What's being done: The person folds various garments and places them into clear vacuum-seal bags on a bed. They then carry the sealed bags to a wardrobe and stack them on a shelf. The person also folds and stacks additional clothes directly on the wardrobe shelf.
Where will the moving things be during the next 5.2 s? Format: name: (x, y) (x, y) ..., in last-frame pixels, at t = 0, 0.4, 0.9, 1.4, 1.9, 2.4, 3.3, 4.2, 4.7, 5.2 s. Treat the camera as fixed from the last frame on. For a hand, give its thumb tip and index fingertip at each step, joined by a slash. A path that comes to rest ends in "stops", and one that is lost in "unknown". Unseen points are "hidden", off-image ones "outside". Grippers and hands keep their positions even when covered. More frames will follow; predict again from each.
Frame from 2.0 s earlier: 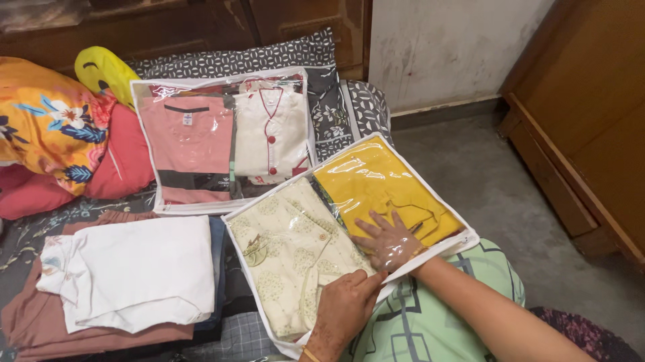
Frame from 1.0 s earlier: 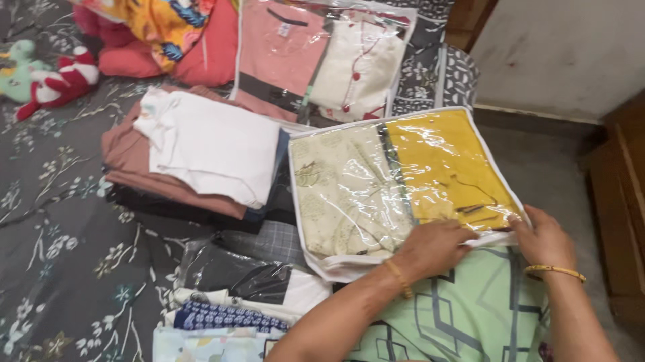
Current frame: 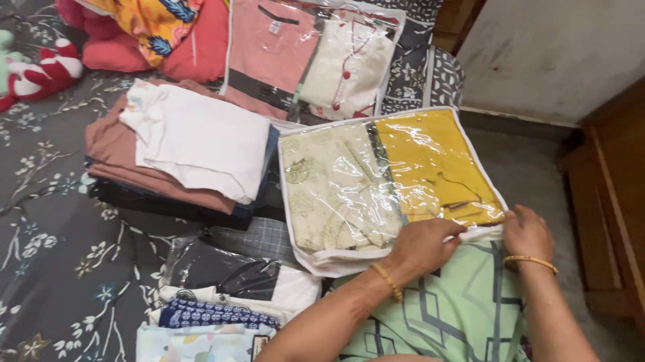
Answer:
clear zip bag with yellow and cream garments: (388, 183) (396, 178) (395, 174) (400, 173) (403, 176) (402, 178) (408, 179) (403, 177) (404, 174) (394, 178)
left hand: (461, 239)/(464, 229) (509, 230)/(509, 218) (519, 223)/(511, 215) (521, 225)/(515, 222) (517, 228)/(512, 222) (502, 224)/(498, 219) (411, 244)/(406, 242) (377, 239)/(377, 236) (308, 255)/(305, 250) (396, 220)/(386, 178)
right hand: (511, 212)/(518, 205) (516, 216)/(517, 218) (522, 211)/(522, 209) (532, 216)/(534, 208) (532, 216)/(531, 211) (522, 219)/(527, 212) (427, 246)/(423, 227) (427, 235)/(429, 232) (429, 232)/(430, 227) (404, 202)/(409, 171)

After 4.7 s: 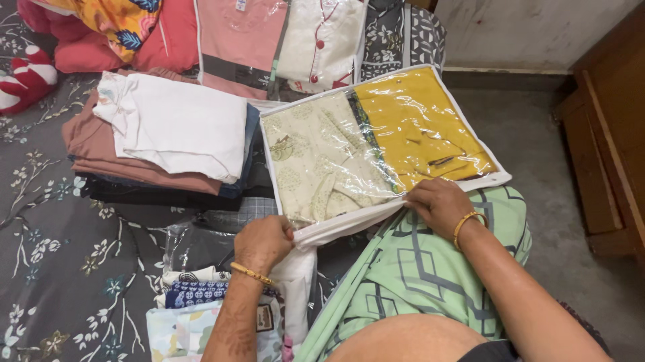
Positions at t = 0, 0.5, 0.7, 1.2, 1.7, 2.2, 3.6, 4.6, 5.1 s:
clear zip bag with yellow and cream garments: (375, 151) (368, 156) (368, 153) (364, 160) (371, 148) (372, 86) (395, 34) hidden hidden
left hand: (292, 242)/(289, 237) (375, 197)/(362, 157) (379, 202)/(367, 167) (280, 169)/(256, 174) (301, 167)/(298, 159) (290, 93)/(268, 76) (507, 33)/(515, 24) outside outside
right hand: (408, 205)/(409, 200) (382, 178)/(385, 147) (380, 187)/(383, 157) (452, 135)/(463, 136) (447, 142)/(445, 144) (467, 102)/(464, 97) (491, 56)/(489, 59) outside outside

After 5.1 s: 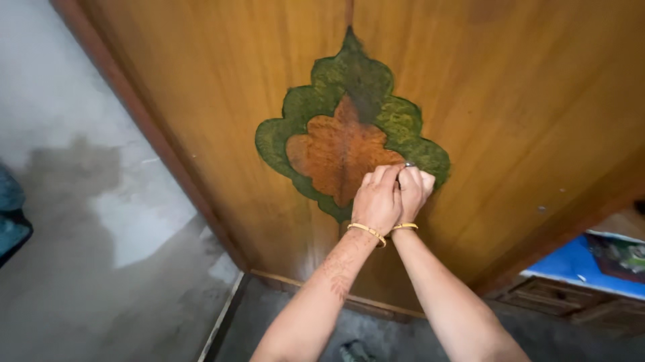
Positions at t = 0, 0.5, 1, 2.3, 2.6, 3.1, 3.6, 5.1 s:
wood-finish wardrobe door with metal handle: (484, 131) (508, 109) outside outside outside outside hidden hidden
wood-finish wardrobe door with half floral motif: (242, 121) (242, 121) (242, 121) (207, 146) (196, 184) stops
grey inner wardrobe door with mirror: hidden hidden (613, 46) (613, 46) (608, 58) outside outside outside
left hand: (395, 187)/(401, 168) (395, 229)/(394, 207) (384, 213)/(369, 181) (450, 233)/(477, 223) (444, 213)/(450, 185) (594, 275)/(590, 208) outside (393, 258)/(382, 234)
right hand: (388, 177)/(394, 182) (419, 241)/(430, 230) (430, 127)/(454, 110) (462, 61)/(473, 37) outside outside outside (489, 209)/(524, 207)

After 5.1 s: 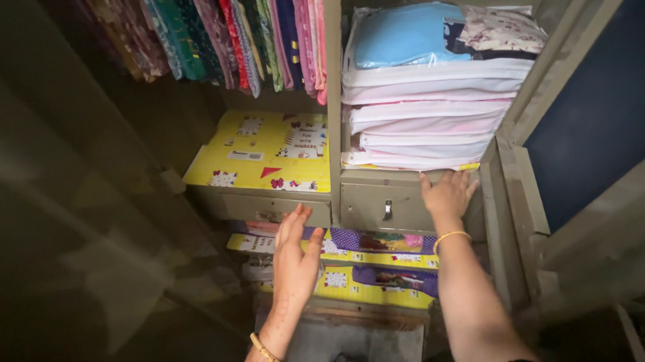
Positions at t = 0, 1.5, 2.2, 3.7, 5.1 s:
left hand: (319, 232)/(307, 210) (336, 246)/(323, 224) (338, 239)/(326, 215) outside outside
right hand: (422, 177)/(453, 171) (445, 166)/(451, 162) (446, 169)/(445, 169) outside outside

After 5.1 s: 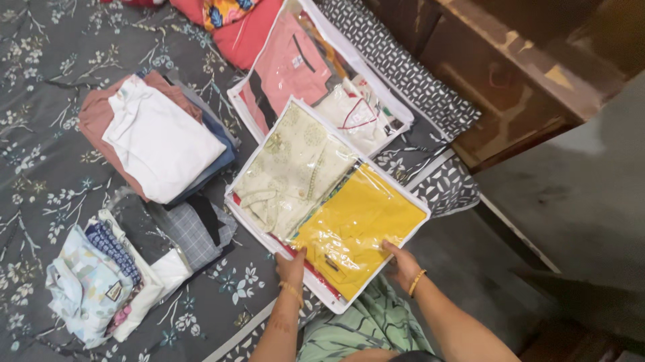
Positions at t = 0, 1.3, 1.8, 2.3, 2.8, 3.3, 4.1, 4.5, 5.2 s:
clear zip bag with yellow and cream garments: (324, 201) (394, 208) outside outside hidden hidden hidden hidden hidden
left hand: (306, 248)/(273, 252) (261, 227)/(298, 204) (526, 253)/(537, 231) outside unknown
right hand: (386, 244)/(382, 246) (535, 238)/(520, 196) outside unknown

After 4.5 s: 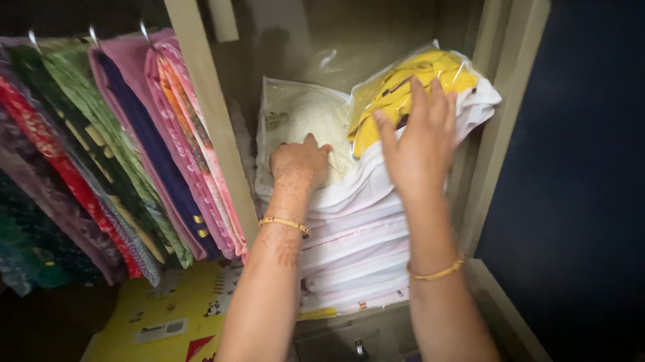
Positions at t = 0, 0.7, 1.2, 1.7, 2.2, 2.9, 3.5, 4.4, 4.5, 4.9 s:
clear zip bag with yellow and cream garments: (358, 131) (359, 128) (376, 112) (383, 117) (392, 120) (399, 120) (381, 139) (377, 134) (383, 137) (384, 130)
left hand: (328, 147)/(309, 145) (333, 149)/(310, 133) (340, 94)/(308, 91) (299, 82)/(287, 99) (301, 60)/(300, 69) (319, 12)/(312, 20) (344, 92)/(328, 90) (344, 85)/(342, 84) (358, 84)/(356, 82) (367, 143)/(356, 128)
right hand: (376, 114)/(417, 77) (382, 134)/(405, 117) (346, 93)/(367, 79) (351, 104)/(369, 85) (369, 109)/(384, 93) (389, 100)/(401, 87) (373, 114)/(384, 102) (370, 111)/(385, 101) (371, 108)/(373, 105) (365, 141)/(367, 112)

